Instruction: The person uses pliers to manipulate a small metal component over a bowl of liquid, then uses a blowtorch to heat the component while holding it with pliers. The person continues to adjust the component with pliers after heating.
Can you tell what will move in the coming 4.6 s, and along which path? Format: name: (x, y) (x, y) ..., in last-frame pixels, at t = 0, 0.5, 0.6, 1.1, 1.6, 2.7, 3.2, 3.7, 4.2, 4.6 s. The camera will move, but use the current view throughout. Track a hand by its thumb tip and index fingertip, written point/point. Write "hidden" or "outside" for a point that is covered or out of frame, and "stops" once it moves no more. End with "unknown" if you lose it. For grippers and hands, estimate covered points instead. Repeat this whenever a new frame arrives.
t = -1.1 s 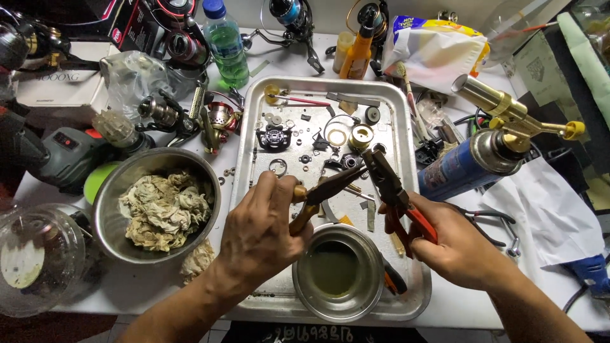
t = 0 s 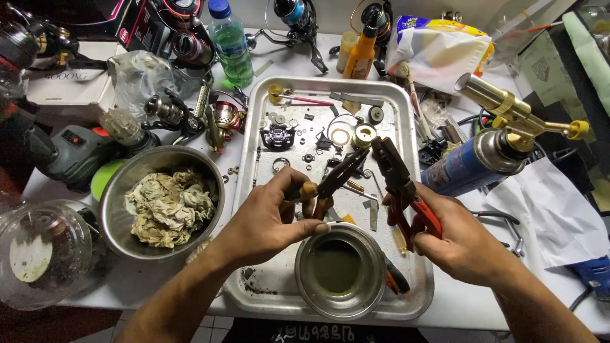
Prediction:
yellow-handled needle-nose pliers: (327, 186) (333, 199) (333, 201) (331, 201) (330, 198) (320, 193) (318, 191) (317, 191) (316, 192) (305, 183)
red-handled combination pliers: (401, 188) (407, 197) (405, 197) (401, 197) (396, 198) (391, 197) (389, 197) (387, 195) (400, 189) (414, 200)
left hand: (327, 231)/(313, 197) (329, 244)/(311, 207) (331, 244)/(311, 207) (328, 242)/(306, 205) (332, 252)/(308, 203) (319, 230)/(302, 201) (315, 226)/(298, 198) (316, 226)/(297, 195) (323, 241)/(298, 198) (300, 215)/(288, 190)
right hand: (418, 235)/(383, 203) (429, 247)/(394, 213) (431, 247)/(393, 209) (429, 246)/(394, 209) (421, 245)/(396, 206) (405, 236)/(387, 208) (402, 234)/(387, 199) (402, 232)/(386, 199) (418, 234)/(396, 213) (445, 248)/(403, 202)

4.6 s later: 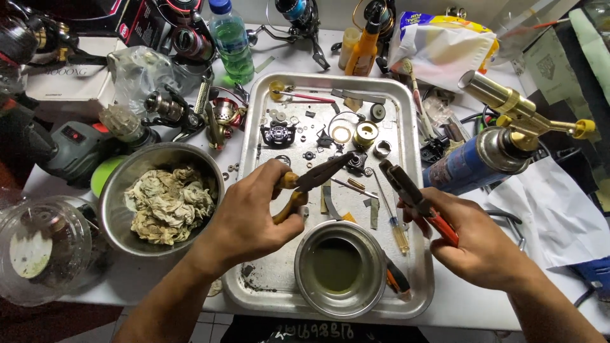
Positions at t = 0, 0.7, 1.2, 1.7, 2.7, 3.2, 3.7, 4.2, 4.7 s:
yellow-handled needle-nose pliers: (306, 182) (302, 208) (309, 213) (303, 217) (302, 218) (300, 224) (298, 228) stops
red-handled combination pliers: (416, 200) (414, 217) (400, 220) (393, 221) (389, 227) (385, 233) stops
left hand: (301, 214)/(289, 189) (294, 209)/(280, 197) (307, 209)/(286, 198) (286, 231)/(282, 207) (283, 219)/(281, 208) (274, 220)/(278, 207) (271, 244)/(274, 224) (271, 242)/(268, 228) (267, 241)/(267, 229)
right hand: (446, 248)/(404, 202) (436, 218)/(439, 188) (444, 223)/(427, 196) (433, 219)/(419, 196) (433, 250)/(412, 208) (424, 253)/(406, 213) (423, 235)/(410, 212) (434, 236)/(414, 215) (431, 234)/(409, 213)

